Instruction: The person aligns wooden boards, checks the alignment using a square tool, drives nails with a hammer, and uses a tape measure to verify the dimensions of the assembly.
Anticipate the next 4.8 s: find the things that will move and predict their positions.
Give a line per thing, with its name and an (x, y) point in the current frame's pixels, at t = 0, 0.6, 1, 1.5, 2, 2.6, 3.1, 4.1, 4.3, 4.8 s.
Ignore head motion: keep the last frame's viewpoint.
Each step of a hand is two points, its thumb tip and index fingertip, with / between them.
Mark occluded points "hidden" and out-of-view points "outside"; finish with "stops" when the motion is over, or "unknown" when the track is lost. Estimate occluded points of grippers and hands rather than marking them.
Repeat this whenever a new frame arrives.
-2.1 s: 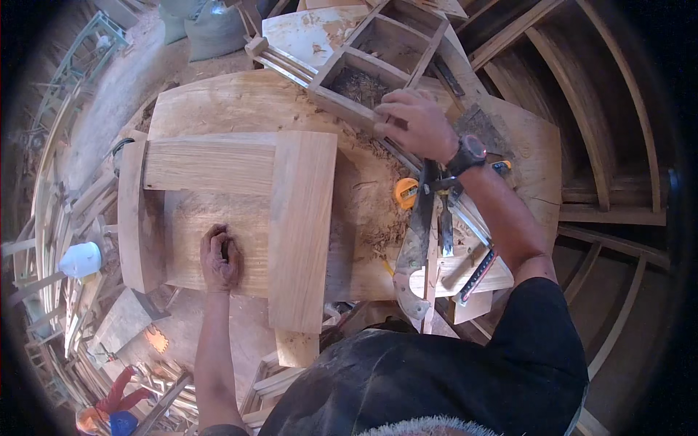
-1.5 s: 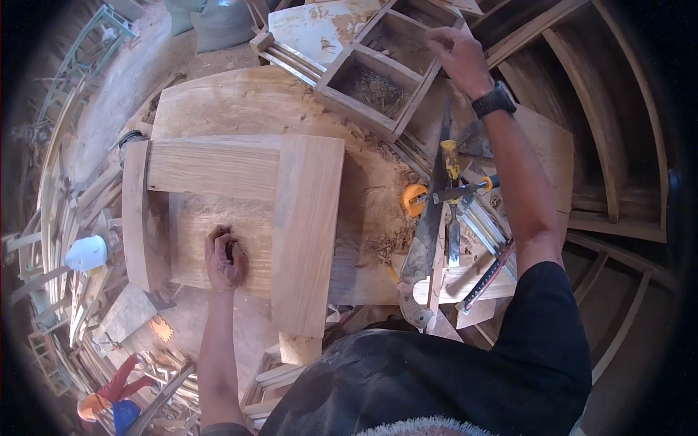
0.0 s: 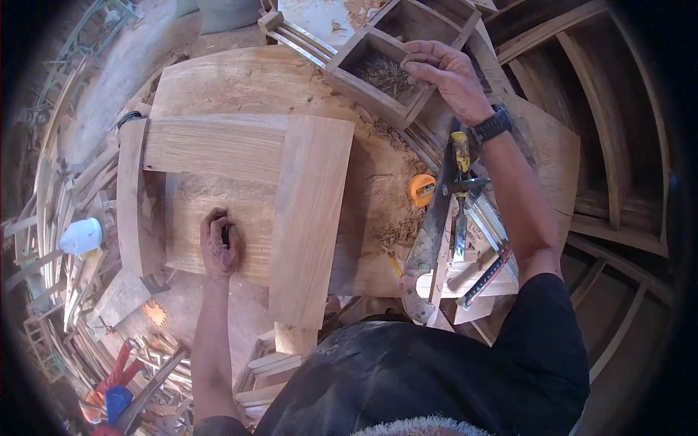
left hand: (233, 228)/(229, 218) (232, 226)/(228, 216) (233, 226)/(228, 217) (231, 227)/(227, 217) (233, 223)/(229, 215) (224, 202)/(226, 196) (300, 228)/(307, 208) (297, 212)/(315, 204) (295, 209)/(312, 203) (264, 196)/(272, 185)
right hand: (410, 63)/(403, 48) (412, 52)/(407, 49) (399, 58)/(392, 47) (386, 75)/(376, 72) (383, 55)/(380, 51) (389, 118)/(377, 106) (326, 225)/(320, 214) (335, 226)/(323, 217) (347, 223)/(336, 215) (507, 222)/(530, 209)

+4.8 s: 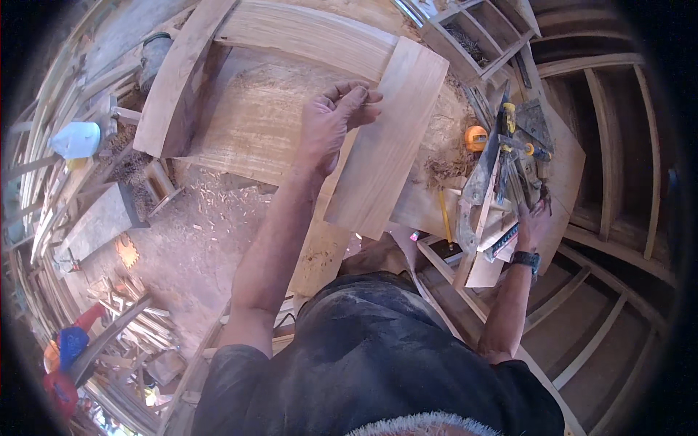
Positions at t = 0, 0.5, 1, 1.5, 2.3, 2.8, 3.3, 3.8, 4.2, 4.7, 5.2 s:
claw hammer with red and black handle: (510, 234) (517, 231) (528, 230) (548, 208) (504, 96) (463, 72) (437, 68) (423, 61) (452, 55) (462, 51) (462, 47)
small metal nail: hidden hidden hidden hidden (385, 31) (382, 31) (385, 31) (387, 36) (392, 40) (395, 44) (396, 47)
left hand: (360, 86)/(363, 84) (369, 88)/(363, 79) (374, 92)/(368, 76) (372, 87)/(368, 79) (396, 30)/(395, 29) (398, 31)/(396, 31) (397, 32)/(401, 33) (404, 45)/(405, 39) (402, 47)/(404, 44) (397, 51)/(399, 45) (397, 51)/(398, 46)
right hand: (521, 197)/(540, 190) (520, 213)/(534, 203) (534, 214)/(537, 210) (558, 188)/(559, 181) (522, 143)/(510, 138) (500, 130)/(491, 128) (491, 125)/(481, 120) (482, 118)/(474, 116) (481, 116)/(479, 98) (477, 106)/(482, 73) (477, 104)/(481, 69)

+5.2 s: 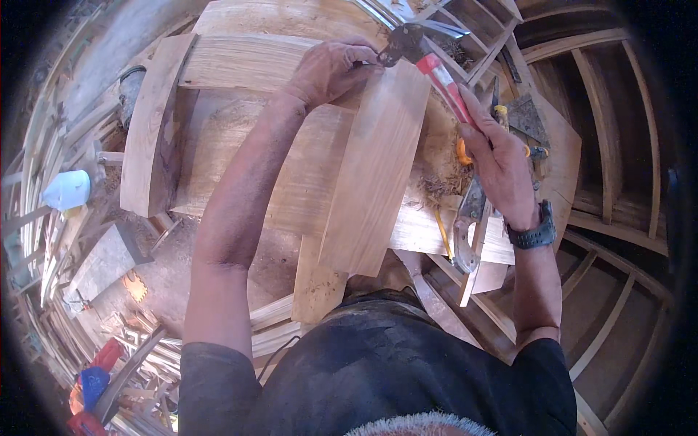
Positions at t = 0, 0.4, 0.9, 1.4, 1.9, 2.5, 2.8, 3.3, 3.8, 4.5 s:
claw hammer with red and black handle: (454, 98) (457, 96) (471, 94) (443, 106) (454, 107) (469, 109) (441, 94) (477, 120) (447, 129) (447, 107)
left hand: (376, 68)/(377, 62) (375, 69)/(375, 62) (375, 96)/(375, 46) (385, 96)/(372, 49) (383, 100)/(368, 36) (382, 100)/(353, 33) (382, 98)/(353, 42) (381, 99)/(350, 42) (387, 73)/(351, 33) (383, 70)/(348, 37)
right hand: (469, 125)/(471, 83) (466, 127)/(462, 90) (470, 129)/(473, 93) (459, 132)/(463, 93) (458, 135)/(464, 100) (465, 142)/(472, 105) (449, 125)/(453, 86) (463, 151)/(480, 110) (447, 159)/(460, 121) (452, 137)/(454, 98)

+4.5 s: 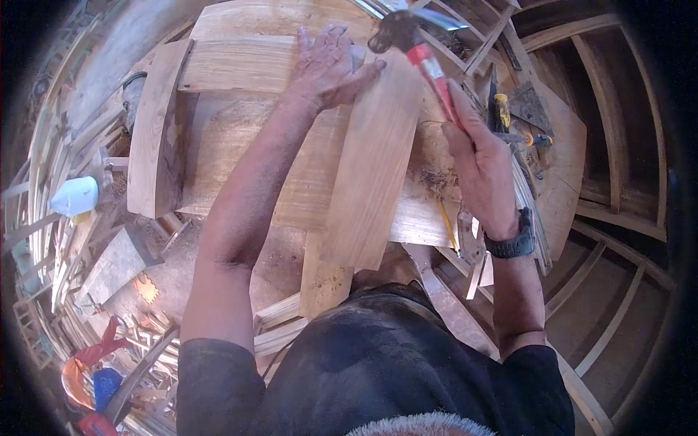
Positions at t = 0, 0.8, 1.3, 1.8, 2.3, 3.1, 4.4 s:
claw hammer with red and black handle: (445, 96) (464, 75) (452, 78) (462, 87) (467, 77) (450, 89) (463, 91)
left hand: (381, 62)/(345, 32) (384, 95)/(355, 29) stops
right hand: (451, 126)/(452, 87) (474, 95)/(470, 61) (465, 98)/(458, 57) (468, 108)/(467, 70) (462, 107)/(460, 68) (455, 110)/(454, 71) (469, 105)/(473, 64)

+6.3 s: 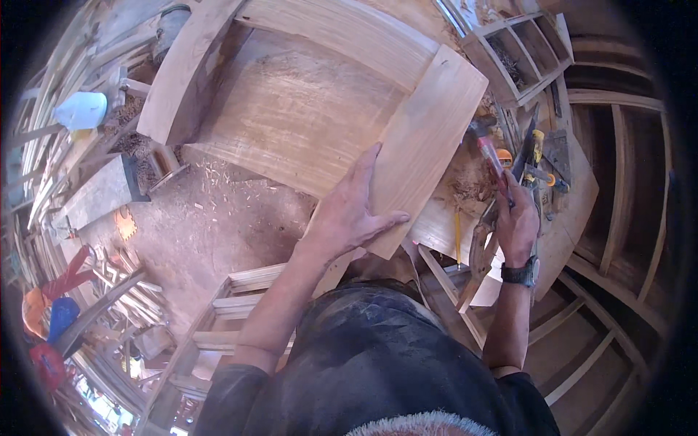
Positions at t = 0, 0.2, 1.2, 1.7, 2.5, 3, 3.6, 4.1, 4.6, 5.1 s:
claw hammer with red and black handle: (496, 167) (498, 173) (507, 190) stops
triangular metal square: (557, 150) (557, 150) (557, 150) (557, 150) (557, 150) (548, 143) (546, 142) (541, 143) (364, 117) (368, 107)
left hand: (403, 213)/(370, 143) (399, 205)/(370, 142) (323, 137)/(325, 128) (328, 130)/(327, 124) (331, 129)/(330, 124) (329, 139)/(327, 132) (327, 139)/(324, 133) (335, 144)/(331, 135) (348, 88)/(357, 84) (356, 76)/(361, 76)
right hand: (503, 192)/(508, 167) (503, 190)/(508, 166) (550, 217)/(552, 206) (530, 235)/(529, 227) (504, 249)/(519, 235) (560, 153)/(570, 151) (555, 151)/(563, 146) (551, 171)/(548, 161) (379, 149)/(382, 132) (407, 172)/(421, 156)

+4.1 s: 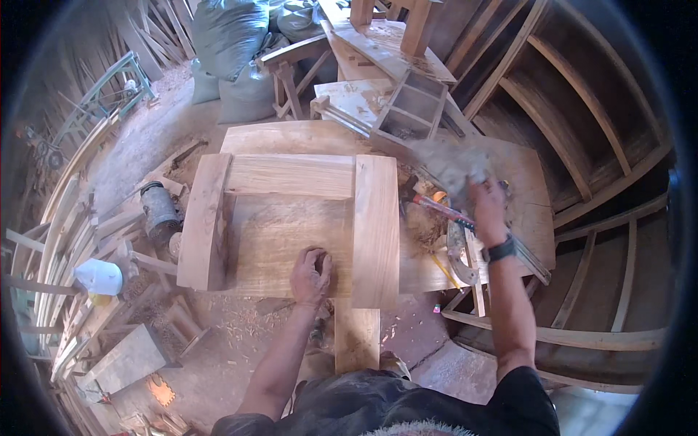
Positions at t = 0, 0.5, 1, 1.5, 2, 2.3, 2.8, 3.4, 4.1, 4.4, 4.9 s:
claw hammer with red and black handle: (449, 214) (449, 214) (449, 214) (449, 214) (449, 214) (449, 214) (449, 214) (449, 214) (450, 213) (456, 212) (491, 252)
triangular metal square: (454, 166) (336, 225) (336, 218) (338, 219) (339, 220) (338, 221) (339, 219) (337, 221) (315, 233) stops
left hand: (327, 254)/(321, 249) (318, 211)/(322, 206) (319, 201)/(322, 199) (324, 199)/(323, 196) (324, 197)/(322, 195) (323, 197)/(319, 195) (324, 195)/(318, 193) (324, 199)/(318, 193) (283, 216)/(281, 216) (352, 145)/(351, 150) (407, 122)/(403, 120)
right hand: (472, 176)/(467, 172) (354, 239)/(351, 228) (379, 245)/(382, 230) (381, 244)/(385, 229) (360, 279)/(390, 236) (352, 286)/(387, 238) (352, 283)/(389, 235) (354, 284)/(389, 239) (449, 218)/(455, 202) (461, 219)/(465, 212) (490, 261)/(483, 269)

